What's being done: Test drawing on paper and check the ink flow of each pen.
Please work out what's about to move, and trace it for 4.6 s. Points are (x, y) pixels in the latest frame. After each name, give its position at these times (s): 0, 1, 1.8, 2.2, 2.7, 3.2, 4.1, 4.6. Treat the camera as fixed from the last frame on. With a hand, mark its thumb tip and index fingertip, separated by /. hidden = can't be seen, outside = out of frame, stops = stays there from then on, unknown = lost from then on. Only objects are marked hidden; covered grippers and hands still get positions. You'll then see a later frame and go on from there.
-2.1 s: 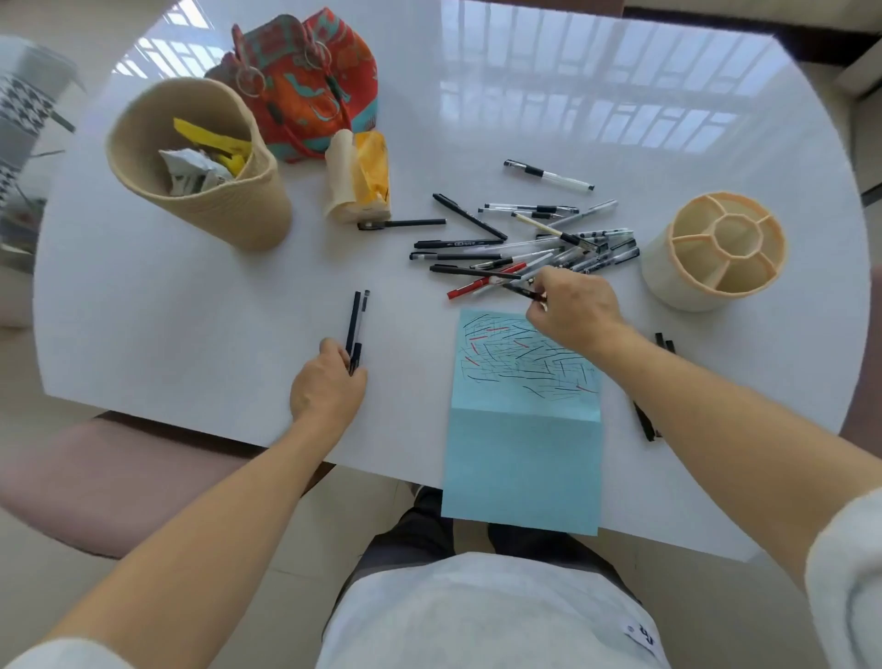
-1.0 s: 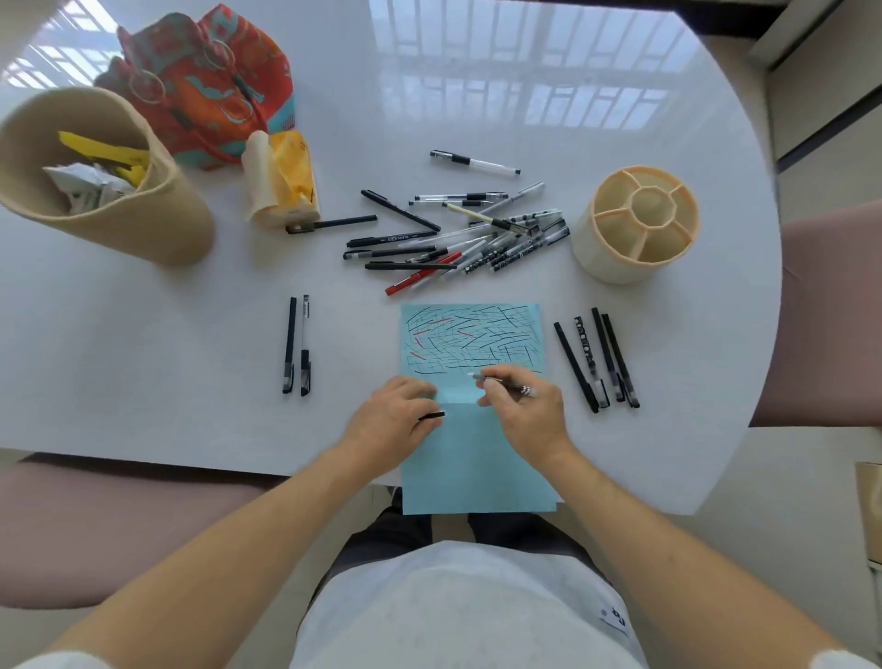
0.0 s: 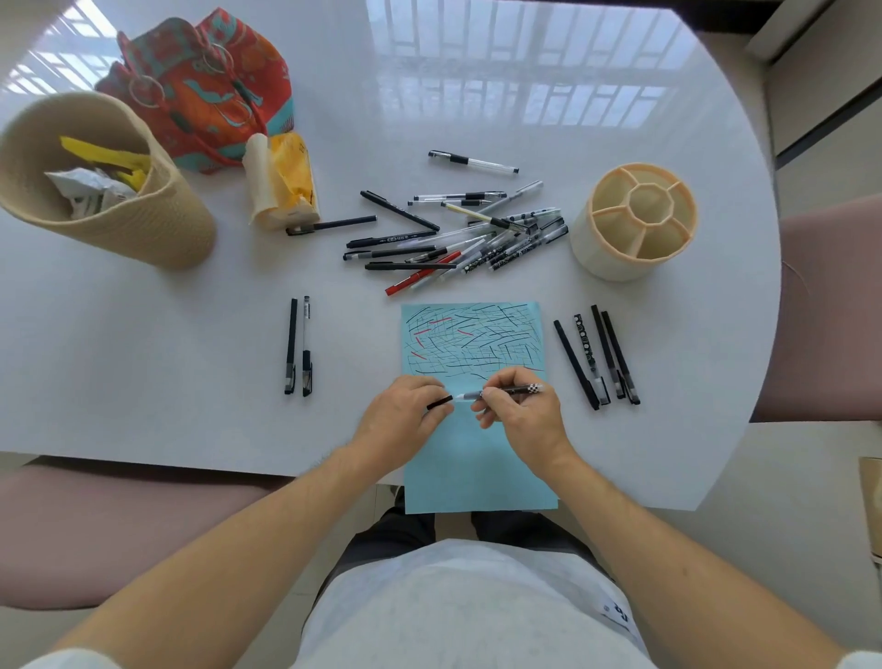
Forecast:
black patterned pen: (493, 392) (558, 338) (559, 351) stops
dark pen with clear cap: (533, 247) (533, 247) (514, 278) (503, 384) (488, 387) (506, 378) (526, 352) (554, 341)
left hand: (448, 404)/(445, 398) (418, 413)/(427, 378) (434, 397)/(429, 361) (451, 403)/(450, 407) (433, 416)/(428, 413) (433, 411)/(429, 409) (460, 398)/(453, 366) (427, 417)/(426, 368)
right hand: (488, 394)/(487, 394) (559, 349)/(567, 339) (506, 289)/(506, 287) (494, 379)/(485, 389) (473, 387)/(469, 385) (491, 380)/(489, 379) (523, 343)/(519, 351) (546, 325)/(558, 317)

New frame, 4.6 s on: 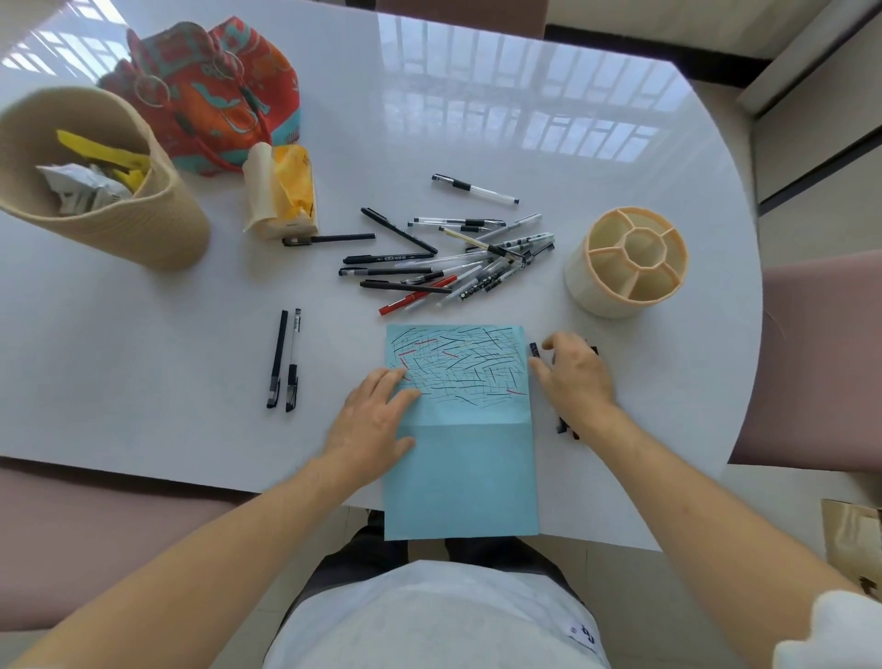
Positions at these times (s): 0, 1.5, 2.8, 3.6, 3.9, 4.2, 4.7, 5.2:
dark pen with clear cap: (543, 372) (556, 388) stops
white pen with black end: hidden (507, 432) (457, 438) (514, 419) (547, 388) (542, 410) stops
black pen with white pattern: hidden (487, 298) (487, 298) (487, 298) (487, 298) (487, 298) (518, 318) (513, 407)
left hand: (411, 441)/(413, 391) (448, 429)/(455, 409) (405, 432)/(404, 427) (451, 428)/(449, 411) (404, 441)/(407, 393) (405, 438)/(409, 389) (421, 425)/(416, 379) (415, 431)/(414, 431)
right hand: (536, 356)/(548, 349) (487, 421)/(479, 418) (463, 419)/(456, 416) (496, 391)/(489, 404) (530, 383)/(539, 372) (521, 322)/(519, 306) (505, 329)/(501, 329) (486, 405)/(478, 417)

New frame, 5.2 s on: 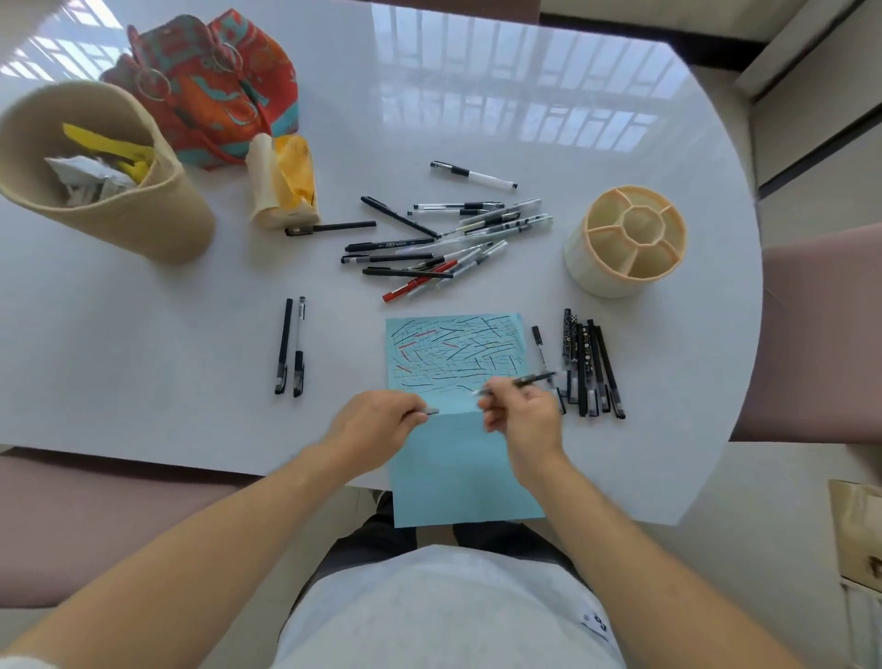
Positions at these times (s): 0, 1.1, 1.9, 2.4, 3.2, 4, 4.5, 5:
black pen with white pattern: (515, 383) (452, 398) (484, 400) (539, 354) (540, 369) stops
grey pen with white cap: (474, 261) (474, 261) (474, 261) (474, 261) (494, 281) (500, 397) (450, 409) (487, 407)
left hand: (420, 412)/(420, 413) (400, 431)/(402, 426) (435, 415)/(437, 415) (410, 425)/(411, 378) (417, 406)/(413, 367) (397, 431)/(391, 427) (406, 437)/(403, 430) (419, 422)/(416, 411)
right hand: (489, 385)/(482, 396) (443, 397)/(438, 394) (473, 398)/(468, 403) (534, 363)/(544, 351) (498, 302)/(495, 292) (485, 396)/(476, 393) (442, 407)/(437, 398) (473, 405)/(474, 405)

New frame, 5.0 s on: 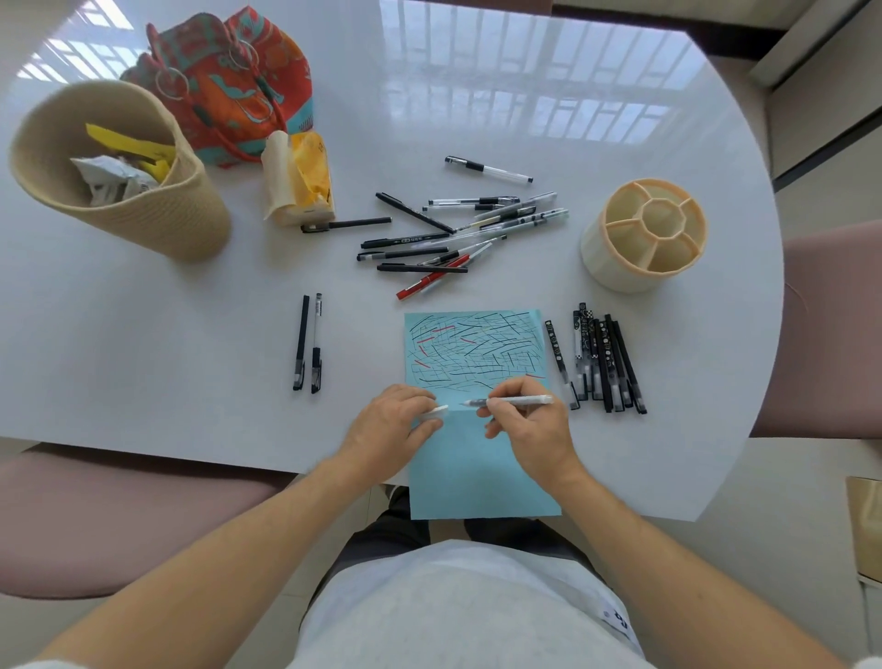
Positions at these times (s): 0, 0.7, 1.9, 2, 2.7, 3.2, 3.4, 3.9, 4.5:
grey pen with white cap: (510, 401) (525, 390) (553, 357) (555, 364) (550, 355) (544, 345) stops
solid black capped pen: (422, 268) (422, 268) (422, 268) (422, 268) (414, 266) (444, 294) (467, 371) (503, 391) (446, 406)
left hand: (437, 417)/(433, 406) (475, 403)/(470, 412) (469, 400)/(464, 367) (447, 409)/(444, 366) (423, 415)/(425, 367) (414, 369)/(397, 335) (440, 381)/(450, 364) (427, 411)/(426, 414) (413, 431)/(413, 424)
right hand: (492, 400)/(492, 400) (515, 389)/(510, 390) (542, 354)/(539, 354) (547, 359)/(548, 353) (423, 270)/(427, 260) (458, 302)/(457, 295) (479, 385)/(478, 374) (504, 384)/(494, 394) (449, 409)/(441, 394)

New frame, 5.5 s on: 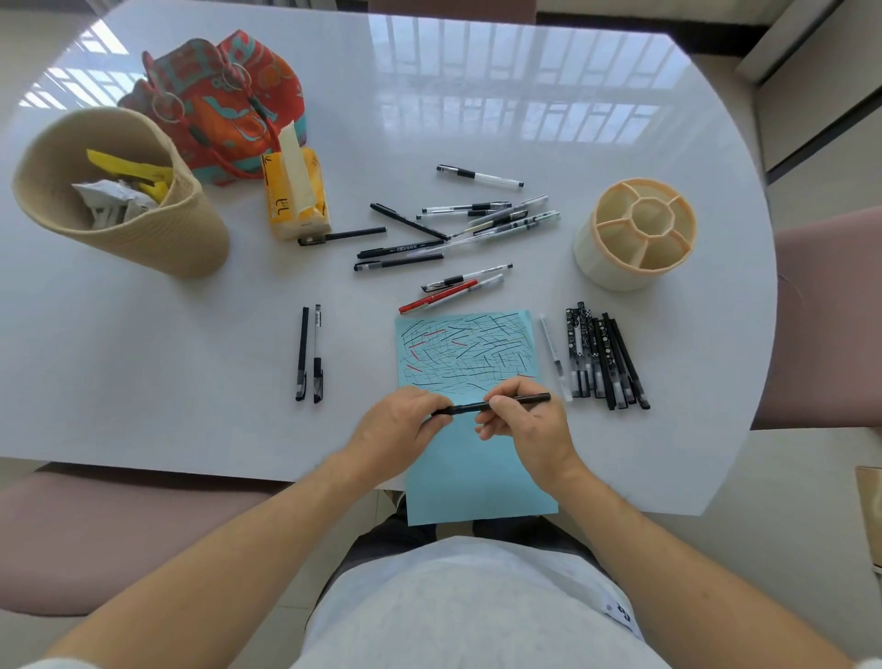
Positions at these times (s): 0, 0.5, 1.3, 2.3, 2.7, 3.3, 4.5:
solid black capped pen: (492, 404) (540, 359) (519, 323) stops
grey pen with clear cap: (466, 291) (466, 291) (452, 292) (523, 348) (516, 392) (492, 384) (498, 392)
left hand: (445, 414)/(446, 408) (459, 413)/(453, 380) (435, 421)/(428, 376) (435, 417)/(421, 380) (450, 424)/(445, 432) (434, 425)/(427, 425) (453, 414)/(449, 422)
right hand: (491, 400)/(489, 404) (528, 351)/(534, 363) (483, 288)/(475, 288) (511, 365)/(511, 363) (506, 390)/(498, 404) (482, 386)/(479, 384) (483, 394)/(479, 398)

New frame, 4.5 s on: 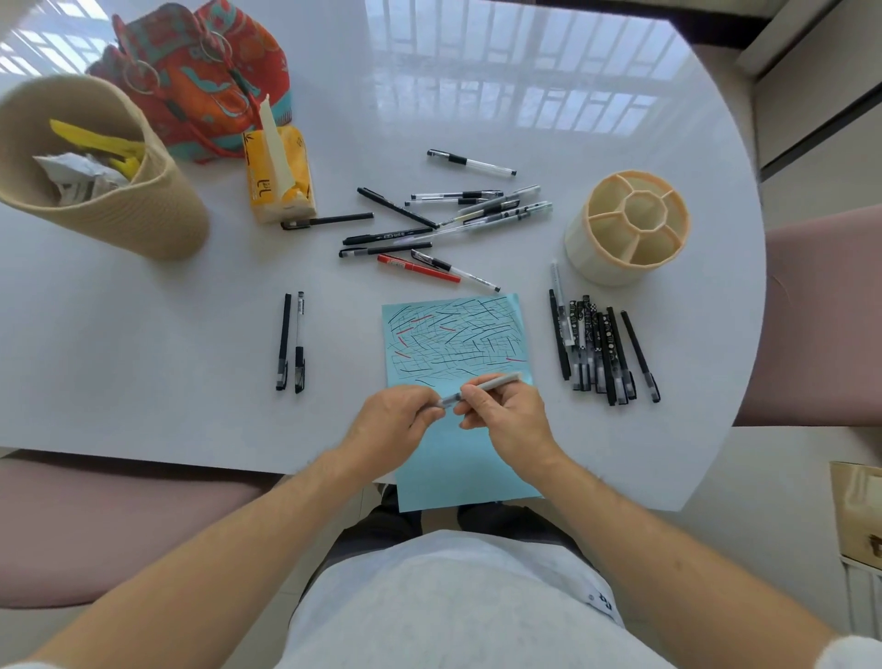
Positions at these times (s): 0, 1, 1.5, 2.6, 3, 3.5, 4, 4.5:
grey pen with clear cap: (478, 390) (502, 332) stops
clear pen with black grip: (455, 270) (452, 266) (466, 347) (503, 346) (416, 386) (452, 372) (457, 385) (357, 326)
left hand: (437, 407)/(432, 415) (405, 417)/(398, 363) (416, 357)/(426, 333) (352, 402)/(349, 402) (395, 432)/(391, 429) (393, 422)/(393, 418) (408, 408)/(407, 407) (339, 370)/(339, 387)
right hand: (467, 388)/(464, 392) (468, 267)/(475, 268) (480, 354)/(483, 345) (486, 347)/(482, 354) (403, 388)/(391, 382) (441, 375)/(435, 374) (439, 387)/(439, 392) (413, 303)/(419, 313)

